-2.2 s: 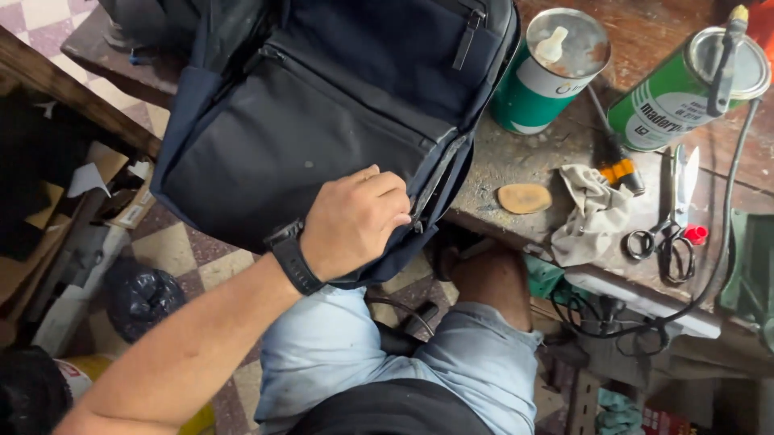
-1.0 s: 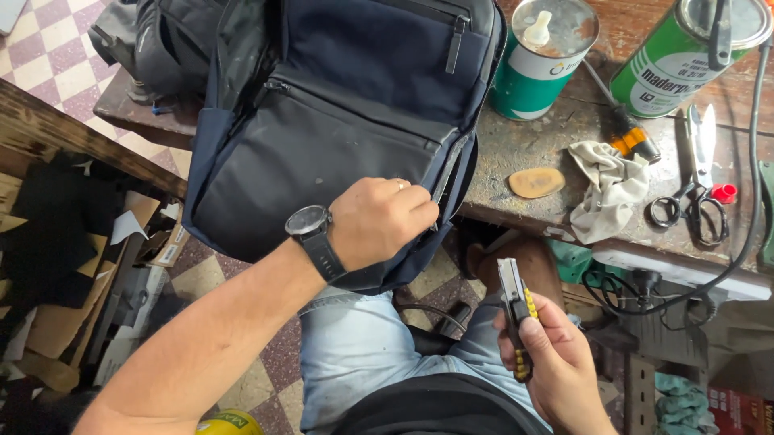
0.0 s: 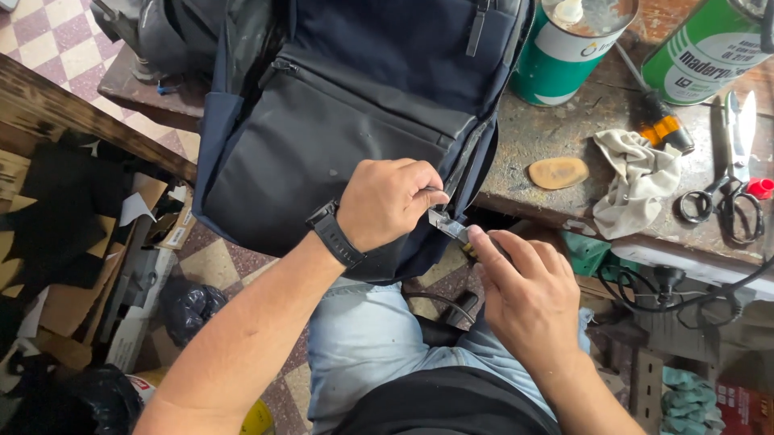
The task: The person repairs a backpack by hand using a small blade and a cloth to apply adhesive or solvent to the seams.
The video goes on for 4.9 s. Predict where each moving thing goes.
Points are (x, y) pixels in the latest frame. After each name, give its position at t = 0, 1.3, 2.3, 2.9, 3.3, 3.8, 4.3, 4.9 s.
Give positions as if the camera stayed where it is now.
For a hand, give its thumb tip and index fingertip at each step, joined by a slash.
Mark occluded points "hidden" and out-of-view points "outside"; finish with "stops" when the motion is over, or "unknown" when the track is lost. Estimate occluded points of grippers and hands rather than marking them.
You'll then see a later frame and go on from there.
left hand: (447, 194)/(432, 194) (458, 190)/(438, 187) (461, 187)/(438, 190) (474, 177)/(452, 170) (460, 201)/(454, 203) (466, 185)/(451, 186) stops
right hand: (489, 264)/(474, 233) (494, 266)/(477, 237) (500, 258)/(477, 226) (502, 258)/(487, 227) (497, 259)/(485, 227) (493, 250)/(483, 217) (499, 252)/(483, 220) (502, 252)/(485, 219)

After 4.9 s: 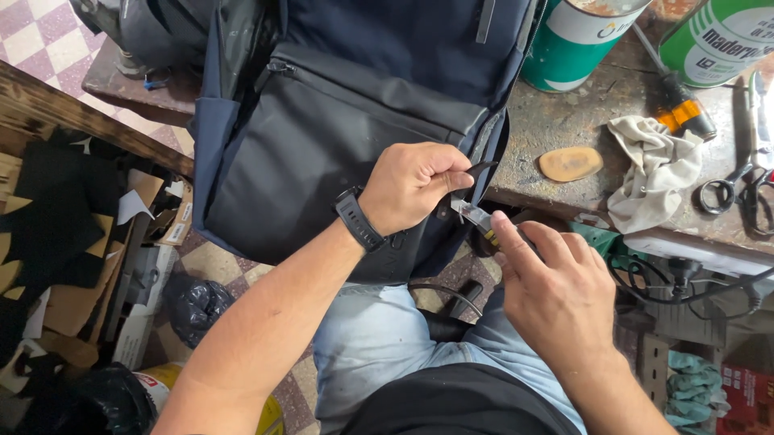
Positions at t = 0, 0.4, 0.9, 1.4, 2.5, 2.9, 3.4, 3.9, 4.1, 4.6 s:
yellow and black utility knife: (493, 231) (489, 228) (503, 229) (495, 201) (506, 219) (504, 215) (507, 215) (521, 221) (519, 224) (521, 217)
left hand: (473, 175)/(459, 183) (476, 173)/(461, 181) (468, 158)/(463, 167) (479, 166)/(473, 175) (490, 149)/(482, 161) (493, 150)/(488, 164) (503, 145)/(500, 161) (490, 137)/(488, 146) (492, 135)/(491, 142) (526, 129)/(515, 136)
right hand: (514, 250)/(496, 218) (509, 247)/(492, 214) (512, 251)/(517, 207) (449, 202)/(470, 201) (504, 226)/(495, 201) (512, 223)/(494, 200) (520, 227)/(502, 201) (527, 225)/(521, 198) (514, 227)/(515, 193) (513, 227)/(519, 191)

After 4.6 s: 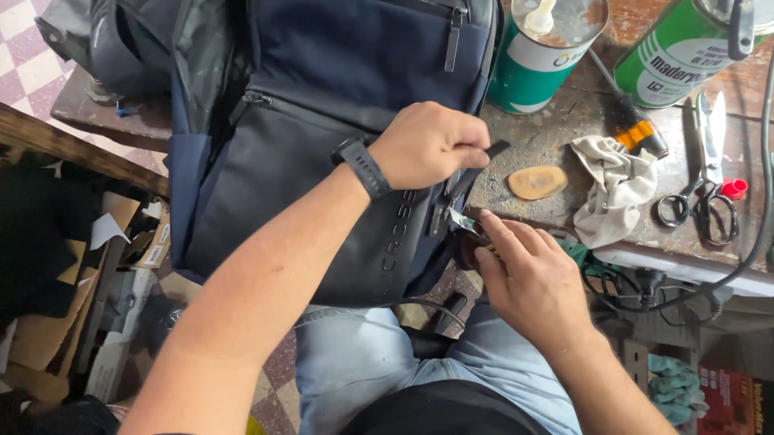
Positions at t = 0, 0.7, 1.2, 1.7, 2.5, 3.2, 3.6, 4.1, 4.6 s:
yellow and black utility knife: (486, 238) (472, 227) (469, 223) (471, 224) (490, 230) (474, 226) (476, 228) (484, 205) (486, 209)
left hand: (486, 155)/(477, 161) (471, 142)/(464, 155) (473, 139)/(462, 150) (473, 132)/(463, 147) (480, 129)/(476, 143) (477, 173)/(452, 171) (470, 145)/(440, 158) (477, 150)/(457, 160) (472, 129)/(453, 147)
right hand: (480, 248)/(483, 213) (471, 236)/(465, 211) (470, 232)/(461, 208) (480, 235)/(467, 210) (452, 223)/(460, 212) (445, 208)/(450, 210) (445, 215)/(451, 214) (482, 217)/(479, 193) (484, 222)/(483, 196)

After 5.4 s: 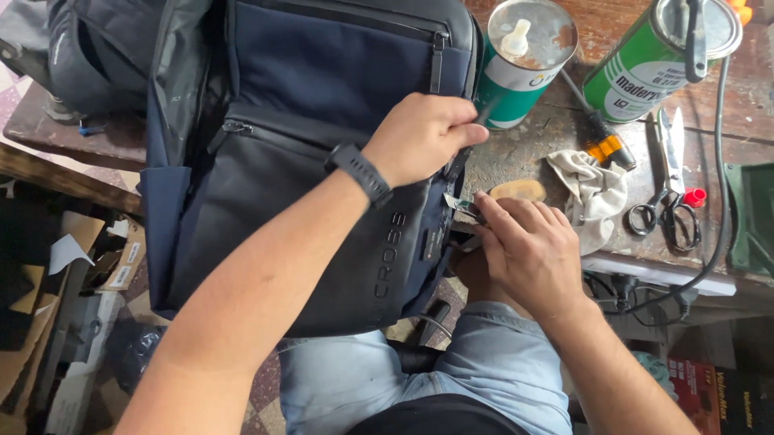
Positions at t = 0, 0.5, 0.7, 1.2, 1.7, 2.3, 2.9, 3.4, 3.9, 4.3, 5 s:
navy and black backpack: (308, 157) (309, 160) (309, 158) (310, 155) (313, 153) (312, 150) (321, 144) (314, 149) (319, 146) (318, 139) (318, 137)
yellow and black utility knife: (483, 216) (478, 208) (474, 203) (490, 208) (474, 199) (476, 196) (502, 232) (517, 268) (486, 199) (475, 198) (477, 197)
left hand: (488, 131)/(467, 145) (485, 128)/(465, 147) (486, 128)/(466, 148) (476, 109)/(459, 137) (473, 104)/(455, 138) (468, 98)/(456, 132) (491, 156)/(486, 145) (470, 179)/(461, 178) (498, 140)/(483, 152) (494, 139)/(476, 153) (489, 129)/(468, 146)
right hand: (481, 223)/(481, 200) (476, 216)/(474, 193) (473, 213)/(472, 192) (488, 214)/(491, 192) (473, 205)/(473, 184) (475, 205)/(474, 182) (487, 234)/(494, 209) (504, 275)/(510, 246) (477, 207)/(483, 185) (469, 208)/(475, 183) (471, 203)/(476, 181)

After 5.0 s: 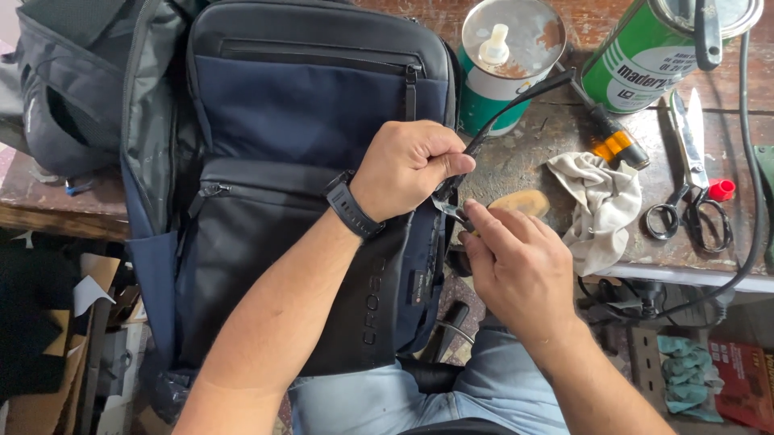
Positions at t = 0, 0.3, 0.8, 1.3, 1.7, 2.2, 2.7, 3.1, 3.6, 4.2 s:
navy and black backpack: (290, 185) (291, 186) (292, 184) (291, 187) (291, 184) (291, 184) (292, 201) (299, 203) (299, 196) (292, 191)
yellow and black utility knife: (472, 224) (476, 226) (470, 216) (473, 232) (471, 213) (498, 248) (460, 243) (458, 253) (494, 224) (480, 202)
left hand: (475, 153)/(455, 172) (470, 142)/(453, 164) (469, 141)/(454, 161) (464, 127)/(454, 150) (467, 135)/(455, 155) (469, 134)/(455, 155) (497, 132)/(474, 152) (510, 128)/(484, 132) (508, 123)/(478, 131) (505, 119)/(477, 127)
right hand: (466, 230)/(470, 207) (473, 232)/(477, 210) (466, 221)/(471, 199) (469, 235)/(472, 212) (467, 220)/(470, 197) (472, 245)/(478, 219) (430, 227)/(435, 220) (433, 239)/(439, 235) (487, 232)/(486, 207) (476, 208)/(472, 182)

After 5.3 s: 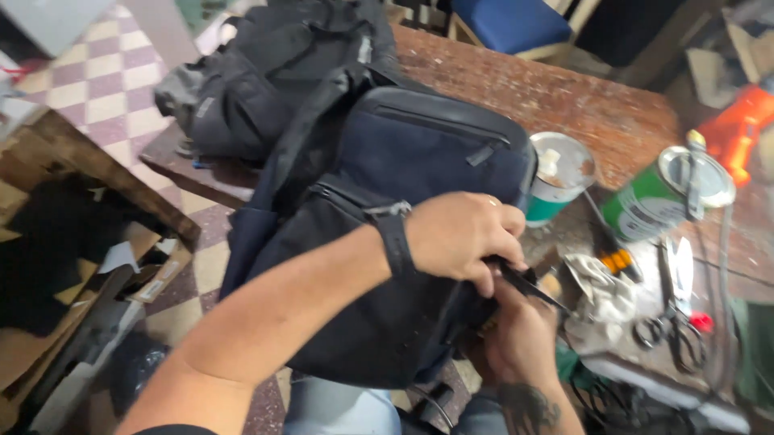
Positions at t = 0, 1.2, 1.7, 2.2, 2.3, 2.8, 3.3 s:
navy and black backpack: (375, 224) (387, 235) stops
yellow and black utility knife: (502, 308) (500, 324) (510, 340) (520, 305) (519, 299) stops
left hand: (492, 294)/(523, 268) (487, 311)/(493, 294) (523, 263)/(512, 263) (529, 259)/(522, 268) (530, 259)/(522, 268) (528, 252)/(521, 260) (528, 241)/(525, 247)
right hand: (487, 285)/(490, 259) (477, 294)/(481, 294) (527, 327)/(504, 316) (518, 309)/(520, 293) (518, 306)/(520, 289) (524, 302)/(522, 287) (525, 303)/(525, 289)

